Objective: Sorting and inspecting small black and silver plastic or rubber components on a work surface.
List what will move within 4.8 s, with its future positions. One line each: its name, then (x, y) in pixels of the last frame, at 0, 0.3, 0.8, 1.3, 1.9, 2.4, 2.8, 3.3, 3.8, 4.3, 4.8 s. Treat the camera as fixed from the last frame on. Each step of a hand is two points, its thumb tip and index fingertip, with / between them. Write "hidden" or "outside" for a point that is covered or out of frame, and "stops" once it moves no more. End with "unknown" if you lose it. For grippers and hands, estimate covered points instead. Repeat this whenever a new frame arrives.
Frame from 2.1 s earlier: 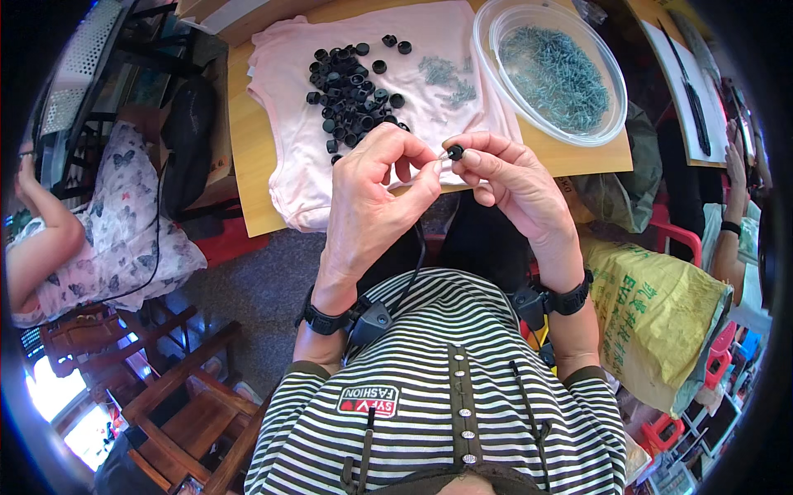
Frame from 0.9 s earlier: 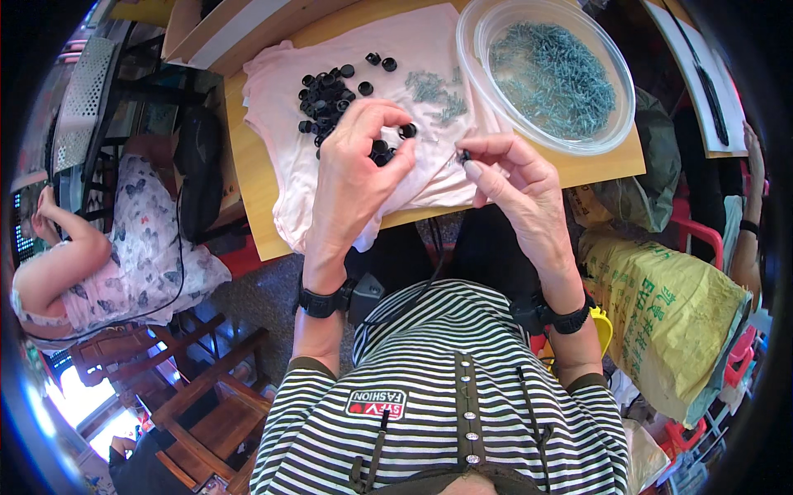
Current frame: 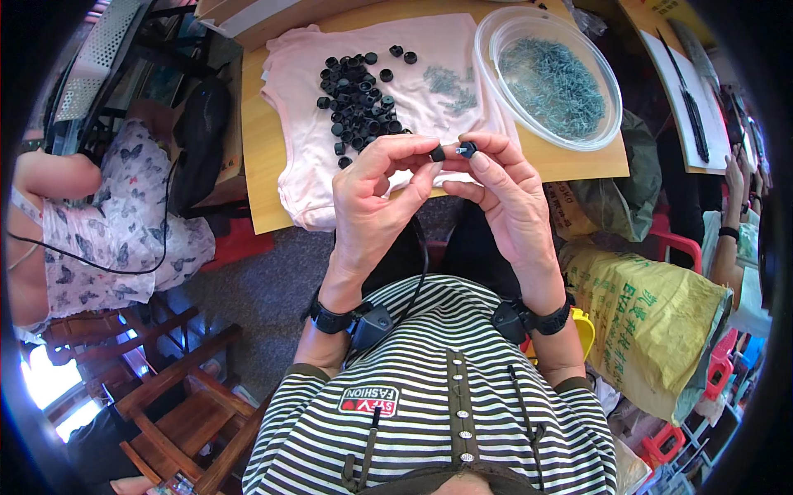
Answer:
black plastic plug piece: (467, 148) (465, 149) (451, 143) (450, 142) (455, 147) (445, 147) (441, 142) (448, 5) hidden hidden hidden
black round cap: (436, 153) (433, 151) (426, 144) (435, 145) (445, 150) (439, 152) (436, 143) (444, 5) hidden hidden hidden
small metal spring: (460, 150) (456, 151) (441, 142) hidden hidden hidden hidden hidden hidden hidden hidden
left hand: (434, 169)/(429, 140) (434, 169)/(429, 139) (413, 156)/(419, 130) (426, 157)/(423, 129) (436, 162)/(436, 135) (429, 162)/(427, 146) (429, 158)/(425, 143) (372, 94)/(377, 77) (254, 158)/(252, 143) (187, 237)/(210, 104) (383, 126)/(378, 111)
right hand: (486, 156)/(464, 139) (481, 156)/(461, 137) (460, 160)/(464, 130) (462, 159)/(460, 131) (465, 157)/(458, 134) (450, 165)/(454, 134) (449, 156)/(452, 131) (455, 20)/outside (426, 84)/(428, 76) (412, 105)/(404, 93) (416, 105)/(411, 87)

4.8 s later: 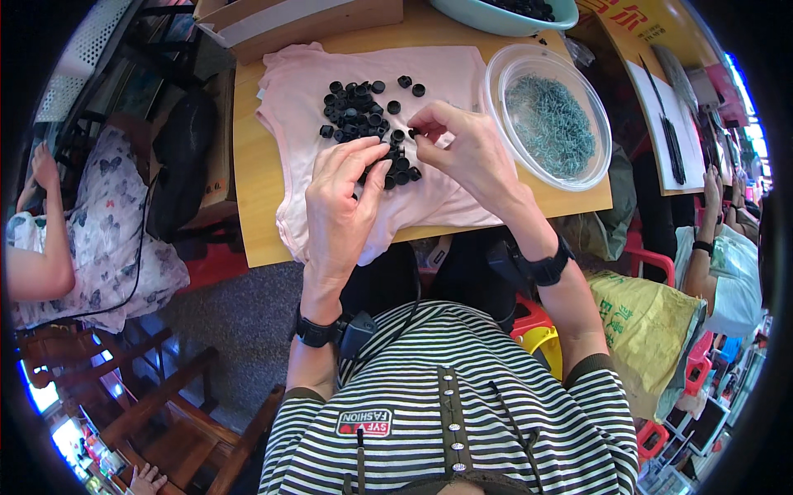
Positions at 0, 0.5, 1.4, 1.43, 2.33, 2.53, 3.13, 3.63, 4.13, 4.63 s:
black plastic plug piece: (413, 134) (455, 200) (475, 188) (477, 188) (458, 195) (464, 188) (462, 181) (471, 177) (457, 190) (511, 160)
black round cap: hidden hidden hidden hidden hidden hidden (385, 150) (446, 176) (433, 190) (457, 168)
small metal spring: hidden hidden (453, 176) (458, 179) (455, 198) (455, 188) (456, 182) (461, 178) (481, 170) (502, 161)
left hand: (388, 166)/(384, 150) (440, 192)/(438, 172) (449, 183)/(450, 168) (449, 185)/(450, 167) (446, 205)/(448, 190) (452, 200)/(446, 168) (396, 143)/(388, 128) (442, 195)/(446, 165) (430, 202)/(430, 175) (448, 183)/(449, 149)
right hand: (421, 143)/(416, 124) (459, 212)/(458, 188) (485, 200)/(470, 182) (488, 200)/(470, 182) (473, 202)/(450, 184) (478, 194)/(460, 180) (473, 186)/(460, 173) (481, 186)/(471, 165) (469, 201)/(460, 179) (523, 171)/(508, 149)

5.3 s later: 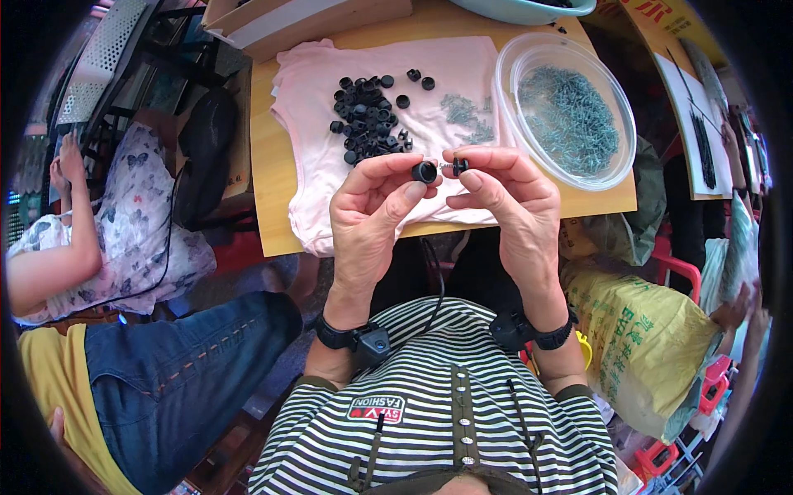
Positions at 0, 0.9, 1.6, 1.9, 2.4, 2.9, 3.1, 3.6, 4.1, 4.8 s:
black plastic plug piece: (460, 166) (428, 174) (440, 178) (442, 177) (455, 174) outside hidden hidden hidden hidden
black round cap: (424, 172) (416, 175) (431, 180) (434, 180) (450, 175) outside hidden hidden hidden hidden
black plastic plug piece: (414, 74) (414, 74) (414, 74) (414, 74) (414, 74) (414, 74) (414, 74) (413, 82) (453, 155) (458, 176)
left hand: (414, 190)/(409, 155) (412, 192)/(406, 161) (427, 198)/(420, 167) (429, 199)/(421, 174) (446, 191)/(439, 173) (360, 142)/(361, 128) (357, 153)/(358, 142) (371, 148)/(368, 136) (422, 146)/(423, 134) (429, 115)/(422, 109)
right hand: (470, 176)/(461, 156) (440, 192)/(440, 163) (455, 189)/(450, 164) (450, 200)/(452, 165) (464, 185)/(465, 165) outside (462, 11)/outside (421, 93)/(422, 77) (453, 169)/(455, 146) (458, 186)/(459, 170)

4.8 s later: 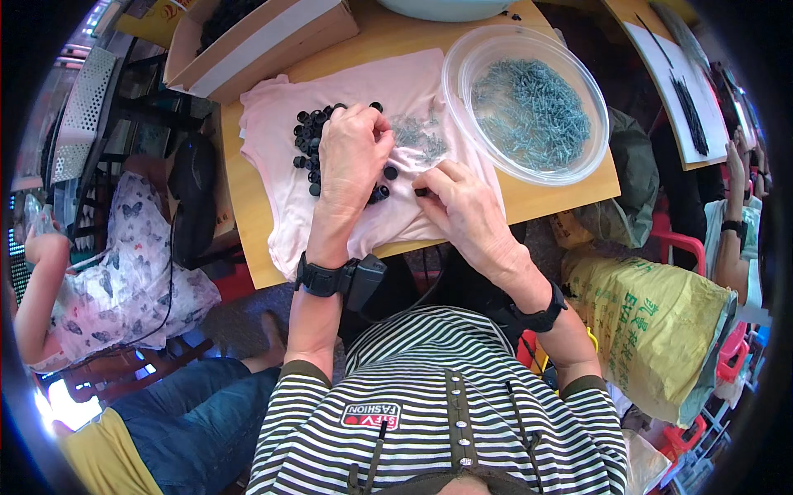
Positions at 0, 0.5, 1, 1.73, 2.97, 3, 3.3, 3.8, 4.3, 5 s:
black plastic plug piece: (421, 192) (428, 187) (421, 192) (437, 168) (423, 210) (423, 212) (436, 197) (418, 194) (437, 194) (429, 200)
black round cap: hidden hidden hidden hidden hidden hidden hidden (406, 186) (408, 212) (394, 206)
small metal spring: hidden hidden hidden (398, 139) hidden hidden (428, 201) (429, 198) (430, 193) (416, 200)
left hand: (388, 134)/(381, 129) (389, 132)/(383, 123) (384, 135)/(381, 133) (394, 144)/(396, 134) (408, 222)/(412, 208) (408, 226)/(413, 212) (404, 212)/(397, 180) (407, 201)/(402, 178) (409, 226)/(403, 199) (379, 220)/(386, 190)
right hand: (424, 201)/(422, 186) (432, 194)/(432, 183) (429, 200)/(429, 190) (451, 174)/(435, 159) (436, 215)/(423, 201) (435, 218)/(423, 205) (444, 208)/(436, 194) (427, 206)/(420, 187) (456, 198)/(438, 181) (439, 212)/(432, 186)

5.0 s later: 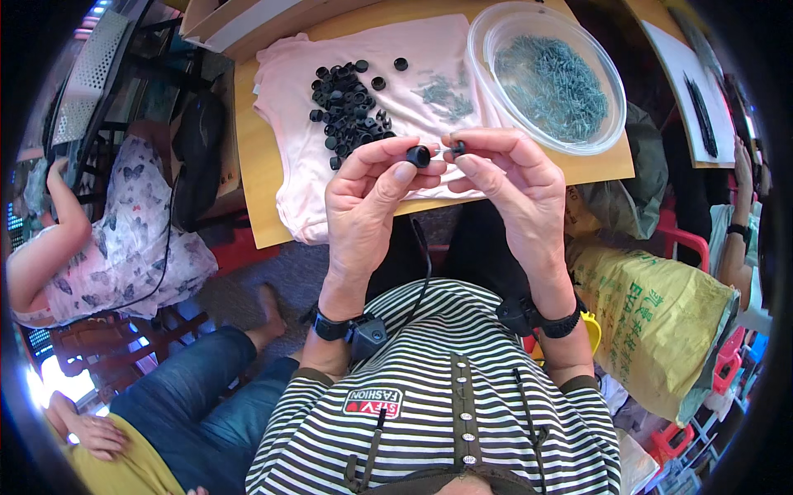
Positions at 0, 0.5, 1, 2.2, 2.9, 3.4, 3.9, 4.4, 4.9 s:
black plastic plug piece: (457, 148) (433, 153) (429, 153) (430, 96) hidden hidden hidden hidden hidden
black round cap: (418, 156) (413, 155) (420, 154) (426, 96) hidden hidden hidden hidden hidden
black plastic plug piece: hidden hidden hidden hidden (392, 118) (438, 118) (443, 152) (459, 138) (427, 162)
left hand: (402, 169)/(410, 140) (397, 167)/(397, 138) (410, 169)/(410, 142) (403, 143)/(400, 118) (325, 144)/(325, 134) (381, 101)/(381, 92) (425, 74)/(421, 71) (418, 138)/(417, 110) (406, 175)/(404, 153)
right hand: (465, 162)/(459, 137) (440, 170)/(444, 144) (449, 169)/(438, 140) (435, 107)/(438, 89) (397, 115)/(402, 107) (439, 127)/(447, 117) (455, 164)/(444, 144) (476, 144)/(457, 126) (448, 166)/(424, 150)

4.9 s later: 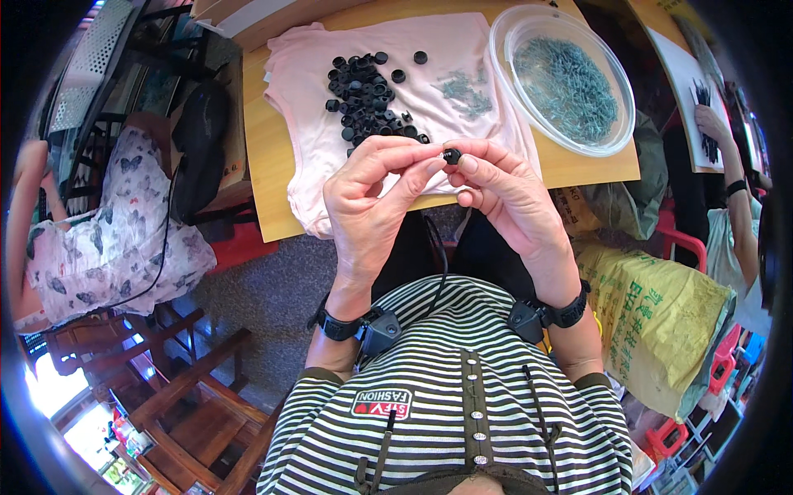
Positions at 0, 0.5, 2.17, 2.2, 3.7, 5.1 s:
black plastic plug piece: (451, 156) (449, 155) (470, 160) (468, 160) (451, 166) (449, 147)
black round cap: (398, 75) (398, 75) (432, 173) (431, 174) (438, 165) (443, 147)
left hand: (431, 168)/(430, 146) (433, 169)/(435, 148) (433, 189)/(424, 157) (431, 190)/(422, 158) (423, 182)/(423, 153) (438, 166)/(433, 144)
right hand: (473, 161)/(448, 144) (470, 161)/(449, 147) (484, 170)/(467, 150) (484, 170)/(467, 148) (468, 181)/(462, 151) (456, 161)/(455, 137)

